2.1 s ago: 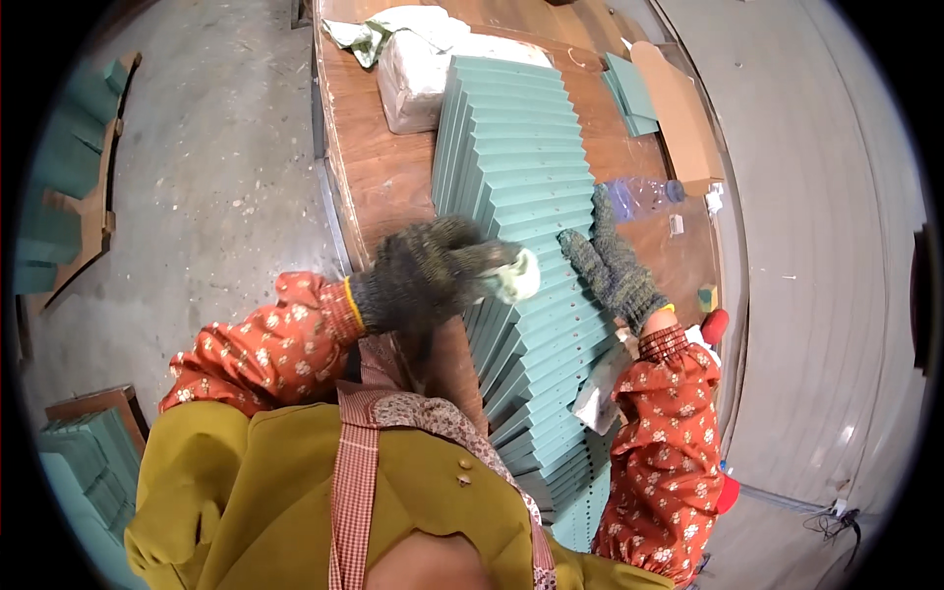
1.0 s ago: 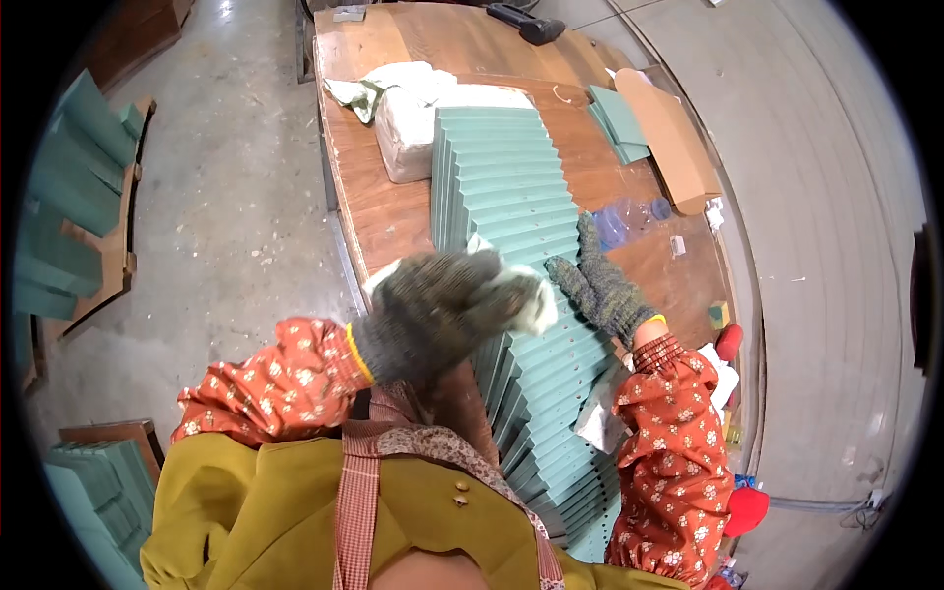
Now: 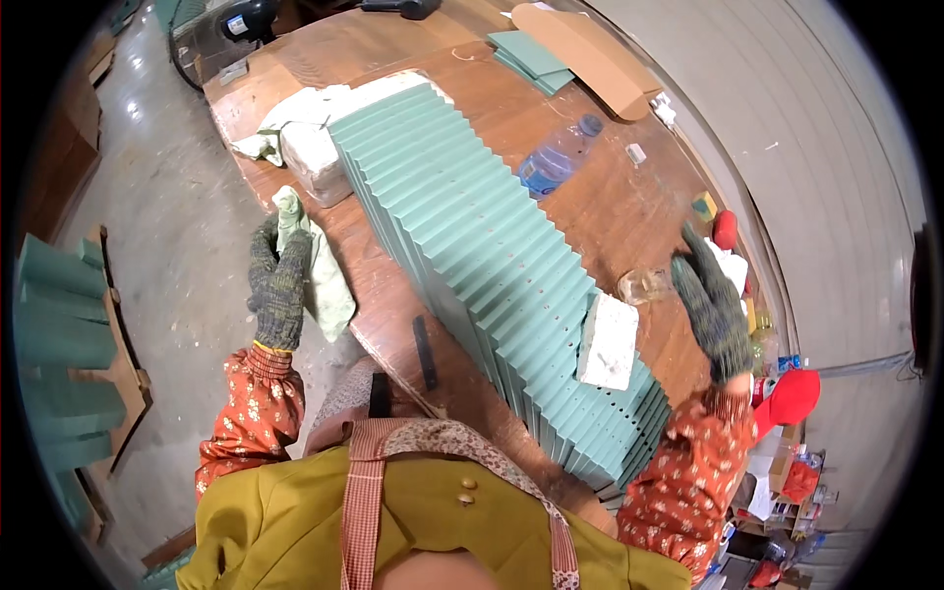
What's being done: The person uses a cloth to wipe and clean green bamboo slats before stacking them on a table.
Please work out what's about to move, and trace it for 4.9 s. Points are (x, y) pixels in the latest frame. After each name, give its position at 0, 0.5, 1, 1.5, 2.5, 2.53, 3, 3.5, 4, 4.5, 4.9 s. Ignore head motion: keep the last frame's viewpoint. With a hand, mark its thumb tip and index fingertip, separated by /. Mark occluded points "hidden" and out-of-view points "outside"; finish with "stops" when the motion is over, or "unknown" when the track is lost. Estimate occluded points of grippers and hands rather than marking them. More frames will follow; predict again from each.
pale green wiping cloth: (320, 273) (359, 227) (365, 223) (372, 225) (384, 219) (379, 221) (382, 225) (374, 238) (389, 231) stops
white sanding block: (608, 342) (612, 339) (629, 307) (565, 222) (485, 174) (494, 170) (416, 155) (344, 167) (377, 80) (328, 198) (370, 268)
left hand: (303, 231)/(290, 214) (359, 258)/(340, 214) (371, 256)/(354, 215) (375, 255)/(357, 218) (374, 260)/(364, 223) (376, 259)/(366, 222) (379, 263)/(362, 227) (377, 270)/(363, 234) (387, 266)/(380, 232) (388, 272)/(368, 231) (394, 274)/(375, 235)
right hand: (684, 279)/(694, 235) (590, 372)/(637, 326) (609, 337)/(648, 289) (543, 271)/(565, 214) (483, 237)/(478, 173) (499, 220)/(499, 159) (429, 220)/(410, 166) (382, 190)/(371, 139) (389, 126)/(379, 87) (339, 234)/(346, 198) (408, 316)/(383, 260)

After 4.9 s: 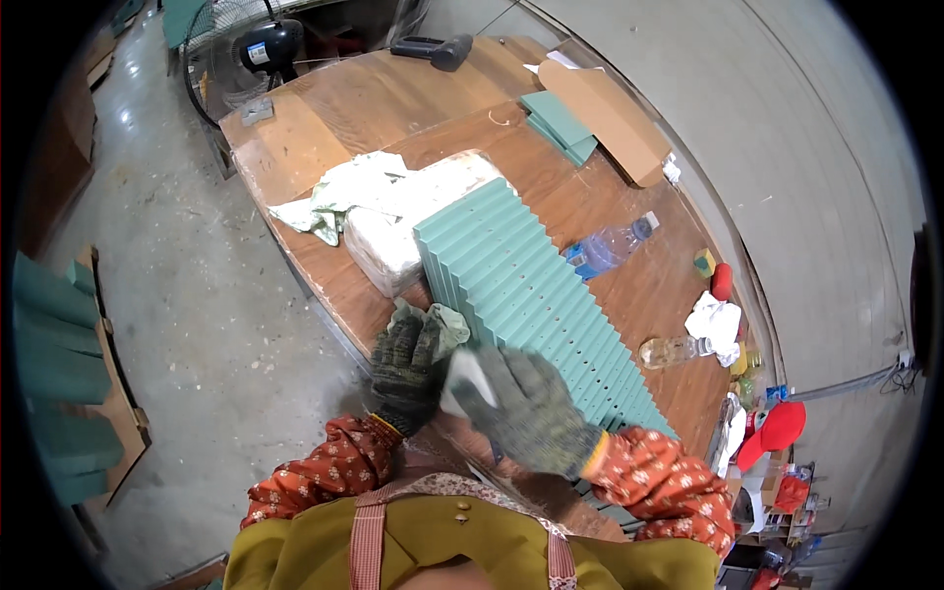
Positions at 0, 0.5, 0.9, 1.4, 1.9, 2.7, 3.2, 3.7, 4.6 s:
pale green wiping cloth: (441, 323) (435, 333) (446, 337) (448, 338) (454, 338) (448, 336) (434, 333) (423, 329) (523, 287)
white sanding block: (468, 379) (437, 265) (569, 307) (520, 249) (540, 206) (531, 183) (549, 345) (656, 389) (633, 399)
left hand: (446, 356)/(429, 321) (438, 360)/(433, 332) (436, 368)/(433, 330) (436, 366)/(434, 331) (441, 368)/(440, 333) (437, 369)/(435, 335) (433, 362)/(430, 326) (426, 354)/(419, 319) (510, 309)/(516, 266)
right hand: (482, 406)/(467, 364) (447, 323)/(430, 272) (550, 348)/(557, 293) (521, 273)/(528, 222) (518, 236)/(529, 196) (511, 202)/(519, 171) (570, 364)/(571, 329) (641, 413)/(653, 385) (646, 434)/(663, 413)

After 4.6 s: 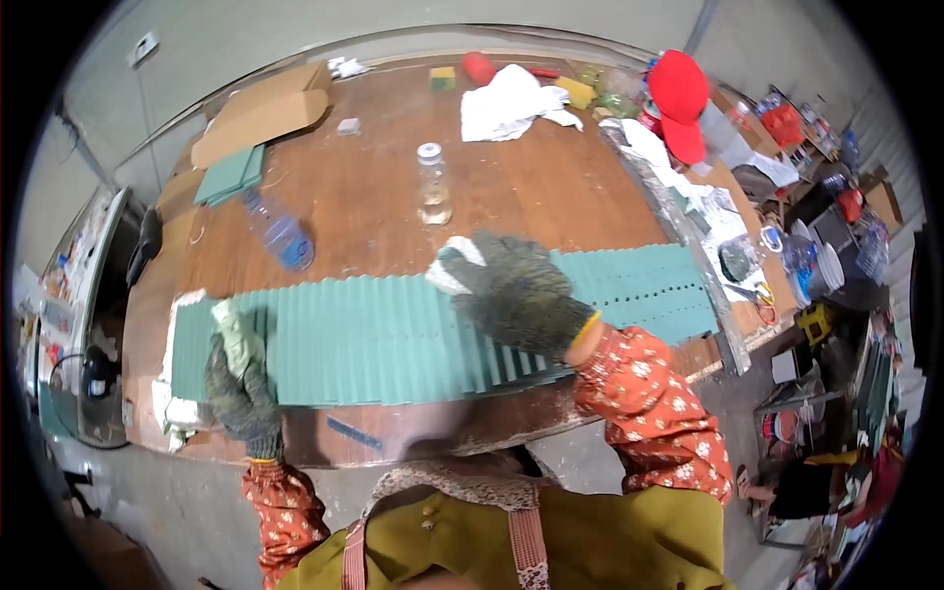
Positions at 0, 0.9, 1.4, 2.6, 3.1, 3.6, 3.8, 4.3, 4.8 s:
pale green wiping cloth: (238, 342) (444, 307) (370, 265) (315, 303) (251, 296) (208, 326) (271, 323) (288, 347) (291, 471)
white sanding block: (454, 264) (644, 217) (644, 217) (644, 217) (644, 217) (644, 217) (644, 217) (644, 217) (641, 209)
left hand: (247, 362)/(218, 340) (424, 329)/(431, 287) (348, 279)/(352, 251) (304, 325)/(301, 281) (241, 318)/(235, 282) (203, 342)/(194, 305) (250, 348)/(249, 310) (258, 380)/(269, 345) (250, 447)/(272, 451)
right hand: (464, 294)/(459, 256) (532, 252)/(531, 248) (519, 247)/(519, 251) (561, 258)/(556, 243) (558, 258)/(554, 239) (558, 256)/(555, 244) (555, 253)/(554, 239) (566, 300)/(552, 269) (633, 226)/(634, 209)

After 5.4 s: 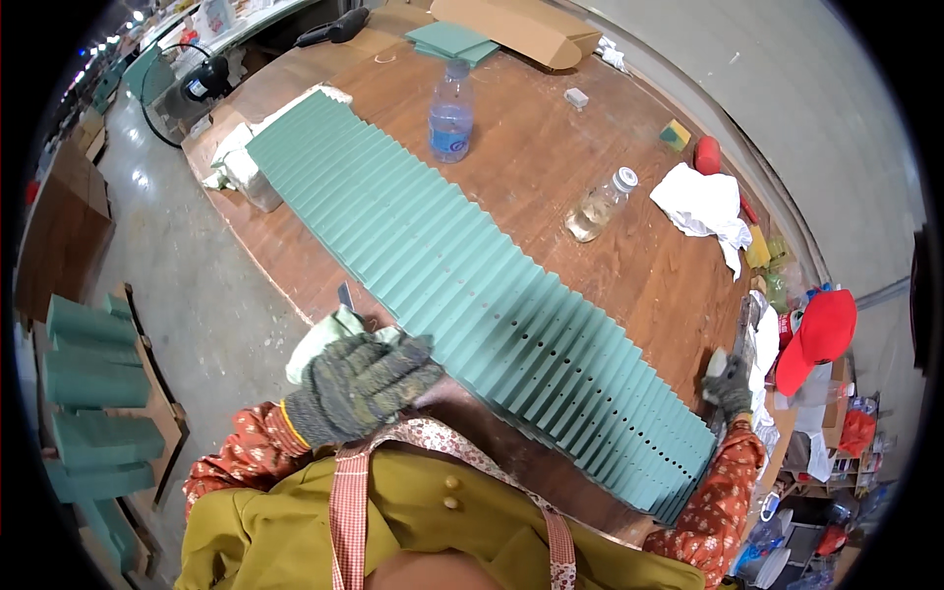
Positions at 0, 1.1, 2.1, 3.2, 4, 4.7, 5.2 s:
pale green wiping cloth: (325, 342) (347, 344) (288, 255) (332, 154) (683, 521) (708, 500) (708, 500)
white sanding block: (717, 364) (454, 250) (301, 139) (720, 521) (722, 487) stops
left hand: (401, 395)/(427, 366) (400, 388)/(434, 367) (298, 264)/(301, 235) (297, 156)/(299, 143) (622, 512)/(671, 474) (495, 330)/(519, 291) (508, 314)/(536, 258)
right hand: (699, 379)/(723, 353) (462, 266)/(452, 232) (313, 148)/(295, 124) (699, 525)/(728, 532) (738, 543)/(761, 530) (626, 502)/(684, 479) (625, 500)/(684, 493)

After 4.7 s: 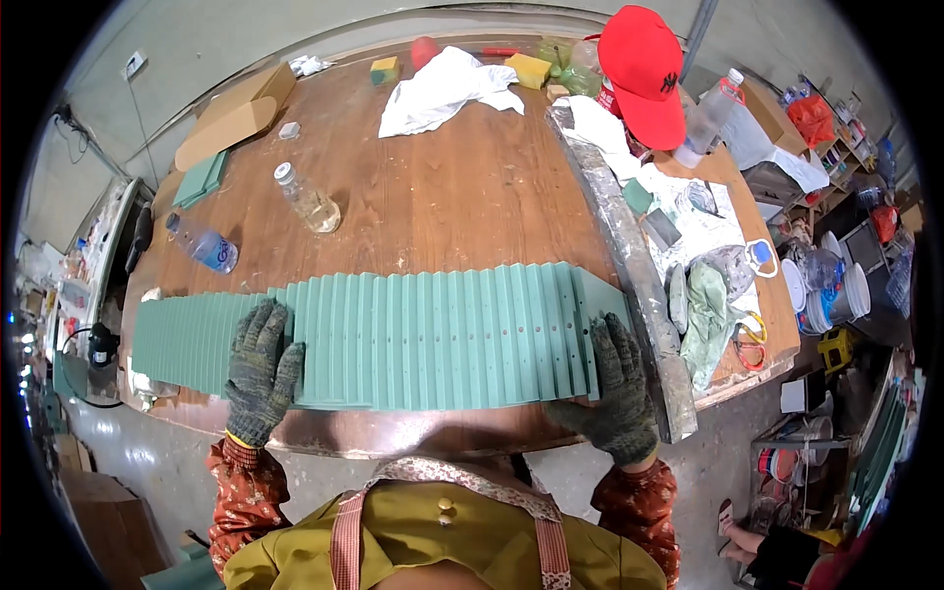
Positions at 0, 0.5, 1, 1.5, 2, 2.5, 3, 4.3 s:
bunch of green bamboo slats: (494, 335) (494, 335) (465, 332) (460, 337) (501, 329) (599, 320) (601, 326) (596, 315)
left hand: (289, 350)/(277, 313) (281, 335)/(271, 282) (344, 325)/(347, 277) (357, 317)/(369, 279) (403, 303)/(405, 272) (495, 312)/(482, 268) (485, 287)/(484, 261) (523, 281)/(515, 238)
right hand: (557, 398)/(596, 330) (551, 398)/(605, 346) (415, 460)/(406, 438) (371, 411)/(382, 387) (665, 386)/(664, 363) (700, 321)/(686, 299) (698, 335)/(703, 308) (500, 405)/(500, 376)

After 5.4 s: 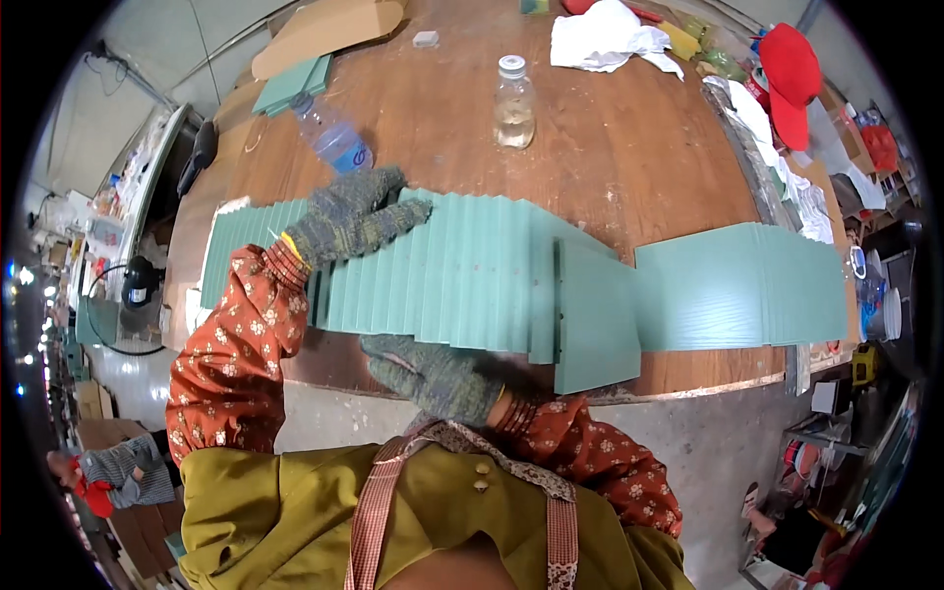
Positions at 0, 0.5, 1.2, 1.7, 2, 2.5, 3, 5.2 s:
bunch of green bamboo slats: (457, 273) (622, 279) (622, 288) (588, 271) stops
bunch of green bamboo slats: (265, 258) (265, 258) (265, 258) (265, 258) (333, 277) (324, 274) (390, 265) (411, 249)
bunch of green bamboo slats: (224, 251) (224, 251) (224, 251) (224, 251) (224, 251) (224, 251) (224, 251) (305, 268)
left hand: (419, 213)/(397, 203) (578, 200)/(571, 185) (684, 220)/(682, 215) (548, 132)/(563, 132) (316, 209)/(326, 191) (300, 207)/(304, 211) (378, 196)/(421, 172) (361, 189)/(408, 185)
right hand: (395, 369)/(371, 338) (519, 394)/(505, 373) (647, 378)/(651, 375) (622, 400)/(620, 395) (458, 412)/(447, 393) (276, 357)/(268, 319) (309, 353)/(327, 295) (299, 356)/(307, 324)

